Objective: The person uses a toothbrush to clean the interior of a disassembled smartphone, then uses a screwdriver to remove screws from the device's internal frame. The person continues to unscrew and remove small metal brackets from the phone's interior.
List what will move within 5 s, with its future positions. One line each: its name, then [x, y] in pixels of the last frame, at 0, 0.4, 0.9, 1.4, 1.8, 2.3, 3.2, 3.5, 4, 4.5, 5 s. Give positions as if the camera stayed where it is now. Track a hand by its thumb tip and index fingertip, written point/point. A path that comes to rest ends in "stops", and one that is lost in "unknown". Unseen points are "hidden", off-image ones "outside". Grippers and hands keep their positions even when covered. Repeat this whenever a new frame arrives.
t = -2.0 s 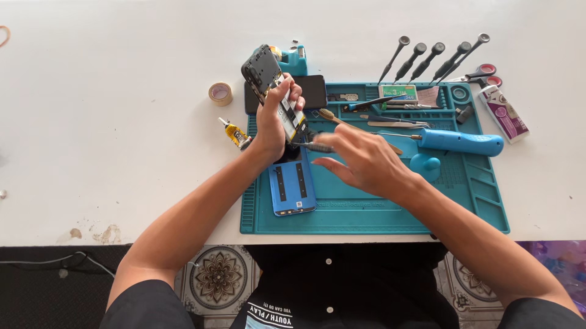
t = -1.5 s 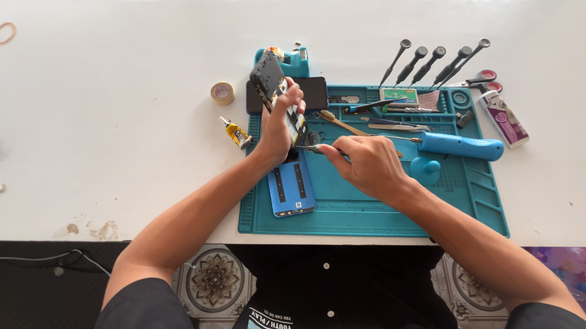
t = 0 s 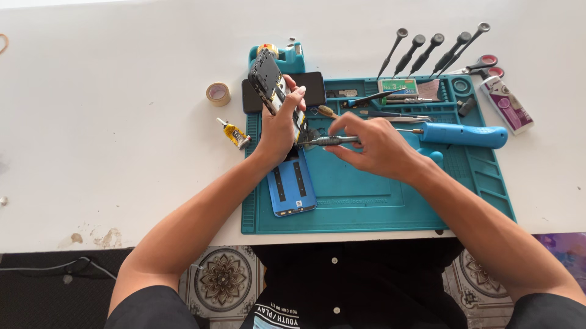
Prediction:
opened smartphone with exposed battery: [278, 97] [277, 97] [274, 96] [254, 90] [257, 90] [259, 88] [261, 90] stops
gray precision screwdriver: [330, 141] [330, 141] [375, 107] [362, 113] [366, 102] [365, 106] [364, 105] [394, 100] [346, 134] [364, 148] [358, 145]
left hand: [301, 90]/[297, 88] [300, 90]/[296, 87] [292, 85]/[289, 83] [227, 65]/[258, 74] [234, 65]/[263, 74] [241, 65]/[269, 74] [245, 66]/[271, 74] [250, 66]/[275, 74] stops
right hand: [329, 152]/[336, 134] [326, 151]/[333, 137] [360, 114]/[362, 107] [347, 122]/[348, 114] [352, 112]/[352, 99] [349, 112]/[346, 102] [349, 108]/[353, 106] [372, 90]/[368, 96] [353, 117]/[360, 120] [347, 160]/[359, 141] [368, 157]/[371, 150]

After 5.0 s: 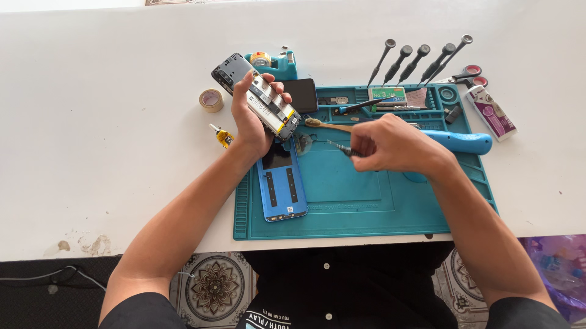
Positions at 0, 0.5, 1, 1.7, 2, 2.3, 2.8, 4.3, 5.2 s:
opened smartphone with exposed battery: [257, 96] [258, 96] [257, 97] [257, 97] [258, 97] [266, 100] [272, 105] [274, 105] [268, 100]
gray precision screwdriver: [350, 151] [356, 136] [347, 116] [347, 118] [348, 118] [356, 97] [353, 101] [354, 101] [344, 126]
left hand: [246, 75]/[270, 81] [248, 74]/[270, 81] [247, 75]/[269, 82] [245, 76]/[268, 81] [244, 75]/[268, 81] [250, 80]/[283, 81] [259, 89]/[294, 85] [263, 89]/[298, 87] [243, 77]/[291, 75]
right hand: [360, 162]/[362, 156] [348, 146]/[341, 134] [342, 122]/[341, 111] [344, 124]/[341, 110] [342, 123]/[340, 111] [355, 105]/[353, 90] [351, 106]/[349, 94] [351, 107]/[349, 94] [340, 130]/[339, 123]

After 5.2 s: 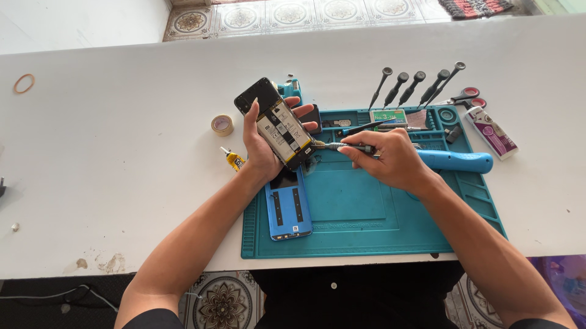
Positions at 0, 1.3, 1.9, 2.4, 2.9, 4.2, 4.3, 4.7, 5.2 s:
gray precision screwdriver: [348, 147] [335, 151] [338, 149] [338, 151] [339, 150] [338, 154] [338, 154] [337, 155] [348, 144]
left hand: [252, 103]/[297, 99] [272, 108]/[301, 110] [273, 109]/[303, 111] [274, 108]/[303, 110] [275, 108]/[304, 111] [274, 108]/[304, 110] [275, 108]/[304, 111] [274, 110]/[306, 111] [257, 104]/[293, 101]
right hand: [344, 151]/[343, 144] [331, 160]/[333, 147] [329, 157]/[337, 141] [330, 165]/[331, 138] [327, 164]/[337, 139] [330, 164]/[336, 145] [330, 164]/[337, 151] [326, 163]/[338, 152] [338, 147]/[347, 142]

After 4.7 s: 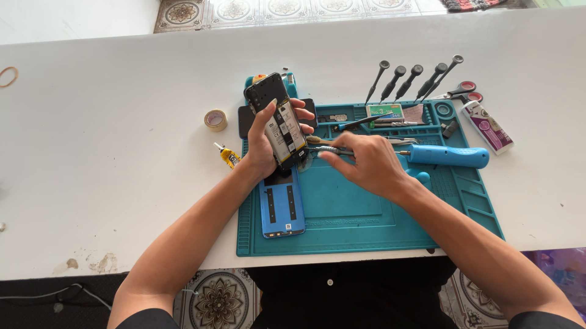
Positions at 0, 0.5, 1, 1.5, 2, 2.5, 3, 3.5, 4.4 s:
opened smartphone with exposed battery: [277, 121] [267, 116] [243, 105] [248, 105] [250, 105] [254, 108] [269, 118] [265, 116] [272, 118]
gray precision screwdriver: [333, 151] [344, 139] [345, 140] [347, 150] [346, 142] [344, 139] [341, 144] [347, 144] [332, 159]
wooden toothbrush: [324, 142] [324, 142] [324, 142] [326, 159] [334, 160] stops
left hand: [268, 105]/[301, 106] [251, 98]/[288, 96] [214, 87]/[253, 83] [220, 85]/[260, 82] [225, 87]/[263, 83] [239, 92]/[268, 87] [260, 106]/[290, 100] [226, 96]/[278, 91] [245, 100]/[292, 98]
right hand: [322, 158]/[334, 147] [334, 142]/[343, 137] [336, 145]/[344, 137] [337, 157]/[344, 150] [338, 146]/[345, 141] [338, 145]/[341, 133] [332, 153]/[335, 140] [339, 148]/[342, 135] [325, 168]/[325, 152]

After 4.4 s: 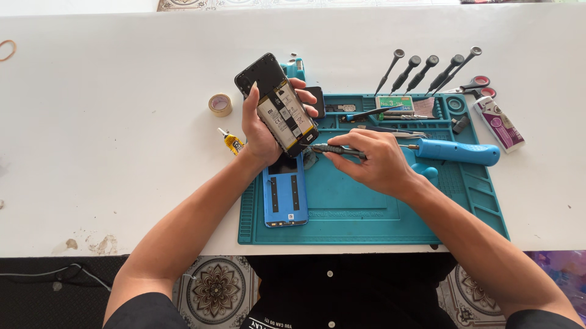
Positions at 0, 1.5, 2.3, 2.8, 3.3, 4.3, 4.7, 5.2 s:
opened smartphone with exposed battery: [277, 105] [283, 108] [288, 110] [287, 109] [287, 110] [288, 108] [288, 109] [250, 95]
gray precision screwdriver: [337, 150] [326, 155] [326, 156] [326, 158] [329, 153] [328, 155] [329, 155] [361, 125]
left hand: [251, 85]/[299, 85] [270, 90]/[307, 93] [282, 93]/[311, 96] [282, 92]/[310, 95] [282, 93]/[312, 96] [285, 93]/[313, 96] [286, 93]/[313, 96] [220, 74]/[257, 72]
right hand: [329, 159]/[330, 142] [317, 165]/[327, 152] [316, 168]/[329, 145] [318, 165]/[327, 153] [317, 164]/[329, 151] [322, 165]/[334, 154] [324, 165]/[333, 155] [352, 130]/[359, 122]

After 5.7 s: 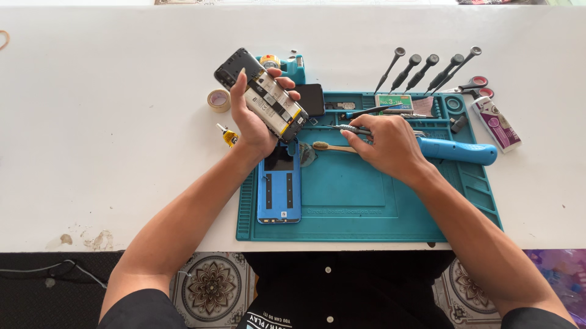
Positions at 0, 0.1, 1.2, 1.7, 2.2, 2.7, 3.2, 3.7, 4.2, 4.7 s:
opened smartphone with exposed battery: [262, 94] [266, 96] [270, 98] [274, 97] [304, 124] [308, 126] [312, 130] [310, 140] stops
gray precision screwdriver: [352, 129] [351, 130] [353, 124] [354, 128] [371, 108] [373, 107] [347, 126] [370, 114] [361, 123] [351, 127]
left hand: [240, 74]/[276, 74] [246, 75]/[281, 76] [241, 74]/[287, 76] [238, 76]/[300, 71] [274, 92]/[333, 96] [286, 99]/[339, 105] [290, 96]/[341, 100] [291, 97]/[346, 109] [289, 91]/[340, 102] [290, 91]/[337, 99]
right hand: [344, 134]/[351, 125] [343, 135]/[351, 126] [346, 130]/[350, 120] [347, 133]/[348, 122] [365, 114]/[372, 101] [371, 113]/[374, 100] [343, 133]/[346, 118] [367, 117]/[369, 107] [356, 125]/[359, 117] [346, 131]/[349, 119]

